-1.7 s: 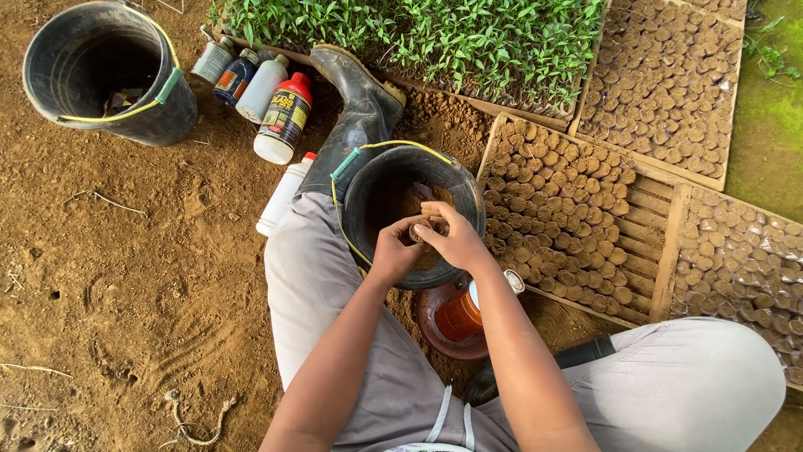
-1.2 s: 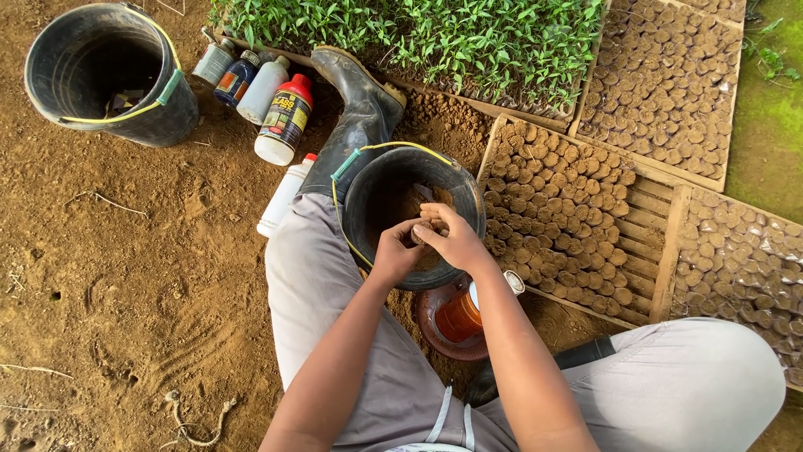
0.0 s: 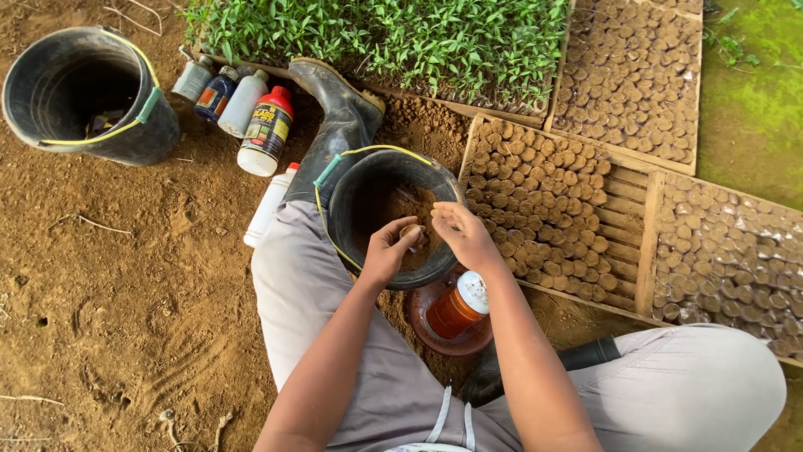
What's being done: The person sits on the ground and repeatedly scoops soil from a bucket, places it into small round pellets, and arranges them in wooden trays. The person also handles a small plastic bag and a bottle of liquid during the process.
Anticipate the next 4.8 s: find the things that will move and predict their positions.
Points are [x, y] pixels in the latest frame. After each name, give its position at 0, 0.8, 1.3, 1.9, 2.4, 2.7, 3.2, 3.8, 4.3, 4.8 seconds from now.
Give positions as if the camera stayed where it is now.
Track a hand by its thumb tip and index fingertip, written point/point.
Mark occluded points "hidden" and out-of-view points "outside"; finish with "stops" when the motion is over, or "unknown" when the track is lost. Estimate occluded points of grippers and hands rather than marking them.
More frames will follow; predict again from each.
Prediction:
small soil-filled plastic bag: [413, 235] [466, 242] [600, 238] [600, 219] [599, 217] [593, 217] [590, 218] hidden hidden hidden
left hand: [415, 230]/[414, 218] [453, 223]/[460, 209] [477, 260]/[450, 239] [470, 262]/[447, 238] [468, 264]/[446, 239] [469, 262]/[446, 239] [467, 263]/[442, 239] [462, 259]/[442, 241] [428, 256]/[417, 263] [429, 265]/[418, 270]
right hand: [432, 216]/[434, 205] [479, 252]/[475, 231] [599, 239]/[599, 236] [600, 228]/[606, 218] [602, 222]/[609, 212] [600, 217]/[599, 216] [588, 216]/[594, 219] [550, 182]/[558, 180] [435, 217]/[436, 217] [425, 231]/[429, 221]

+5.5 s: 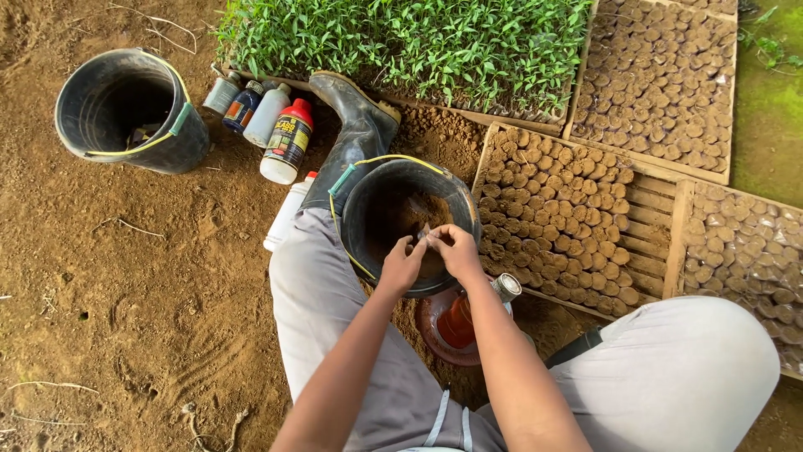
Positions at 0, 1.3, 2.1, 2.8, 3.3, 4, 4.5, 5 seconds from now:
small clear plastic seedling bag: [424, 236] [426, 227] [431, 232] [431, 233] [425, 233] [426, 230] [421, 228] [407, 224]
left hand: [422, 242]/[409, 240] [424, 243]/[415, 227] [445, 258]/[438, 241] [441, 258]/[435, 242] [436, 258]/[428, 244] [438, 264]/[427, 240] [430, 264]/[420, 241] [399, 272]/[410, 240]
right hand: [428, 237]/[432, 237] [436, 228]/[435, 229] [446, 224]/[443, 222] [444, 223]/[443, 218] [439, 225]/[438, 218] [438, 223]/[437, 216] [441, 225]/[441, 217] [423, 280]/[417, 272]

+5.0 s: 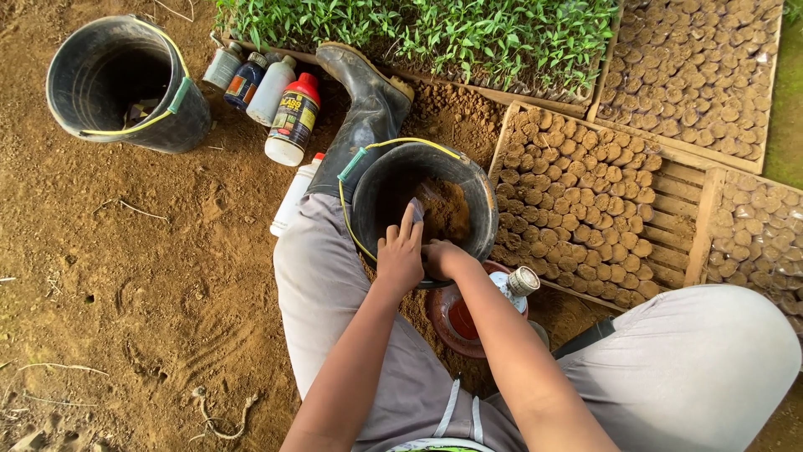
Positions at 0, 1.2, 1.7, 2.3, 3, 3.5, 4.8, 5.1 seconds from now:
small clear plastic seedling bag: [415, 210] [426, 223] [410, 216] [413, 219] [423, 222] [414, 220] [422, 225] [424, 222]
left hand: [407, 259]/[418, 226] [420, 259]/[429, 241] [407, 254]/[415, 229] [409, 256]/[418, 231] [418, 258]/[427, 237] [411, 257]/[418, 232] [417, 258]/[425, 239] [419, 258]/[428, 239]
right hand: [431, 266]/[425, 258] [447, 235]/[431, 225] [440, 229]/[427, 209] [431, 257]/[421, 246] [440, 228]/[425, 212] [440, 229]/[424, 217] [435, 227]/[419, 216] [440, 236]/[427, 228]

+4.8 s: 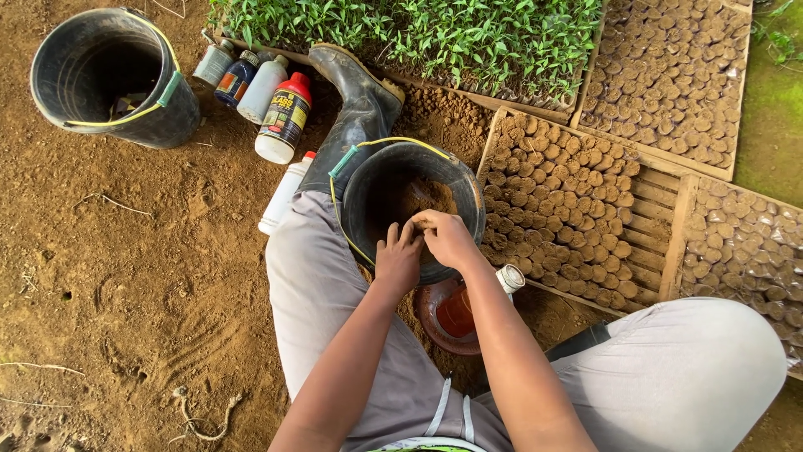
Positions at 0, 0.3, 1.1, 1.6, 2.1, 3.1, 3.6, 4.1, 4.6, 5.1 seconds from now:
small clear plastic seedling bag: [415, 229] [417, 226] [416, 226] [433, 233] [424, 227] [421, 232] [423, 232] [420, 233] [416, 230] [403, 230]
left hand: [409, 261]/[418, 243] [411, 261]/[421, 242] [414, 257]/[419, 236] [433, 259]/[437, 231] [440, 239]/[416, 213] [432, 237]/[429, 217] [435, 244]/[427, 221] [433, 243]/[427, 220] [430, 238]/[423, 217] [420, 236]/[410, 214]
right hand: [430, 230]/[414, 219] [434, 240]/[421, 232] [442, 226]/[422, 218] [439, 222]/[430, 216] [432, 227]/[428, 221] [426, 217]/[419, 240] [433, 210]/[424, 226] [427, 213]/[426, 229] [439, 201]/[426, 207] [408, 243]/[414, 243]

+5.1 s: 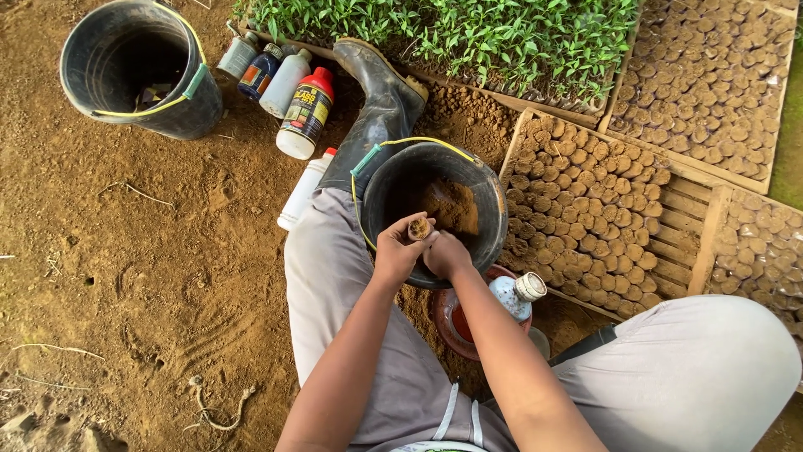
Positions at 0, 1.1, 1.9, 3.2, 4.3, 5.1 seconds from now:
small clear plastic seedling bag: [419, 230] [410, 219] [393, 202] [413, 219] [435, 231] [431, 229]
left hand: [436, 237]/[426, 214] [424, 223]/[413, 203] [406, 205]/[395, 185] [426, 225]/[418, 206] [444, 244]/[437, 219] [444, 236]/[437, 213]
right hand: [423, 243]/[428, 243] [446, 215]/[434, 206] [401, 226]/[404, 215] [432, 253]/[426, 242] [477, 177]/[461, 206] [427, 204]/[431, 194]

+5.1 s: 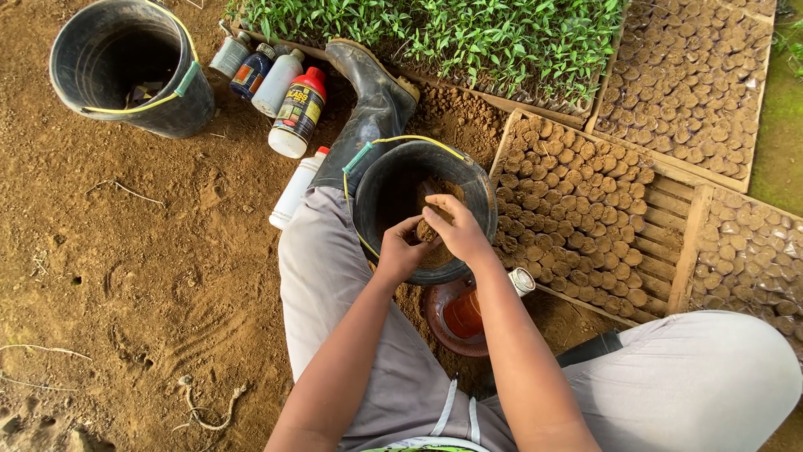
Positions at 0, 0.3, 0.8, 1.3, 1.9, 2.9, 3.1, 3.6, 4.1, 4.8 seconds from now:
left hand: [438, 240]/[431, 217] [434, 239]/[430, 218] [435, 241]/[430, 218] [429, 238]/[428, 220] [434, 242]/[431, 221] [441, 242]/[430, 215] [425, 221]/[425, 216] [415, 220]/[422, 216] [416, 212]/[433, 220] [425, 222]/[430, 220]
right hand: [422, 208]/[426, 197] [420, 219]/[424, 203] [424, 218]/[428, 202] [418, 231]/[424, 205] [423, 223]/[428, 206] [438, 204]/[438, 200] [436, 232]/[441, 224] [434, 249]/[433, 246] [469, 181]/[448, 203] [472, 205]/[458, 219]

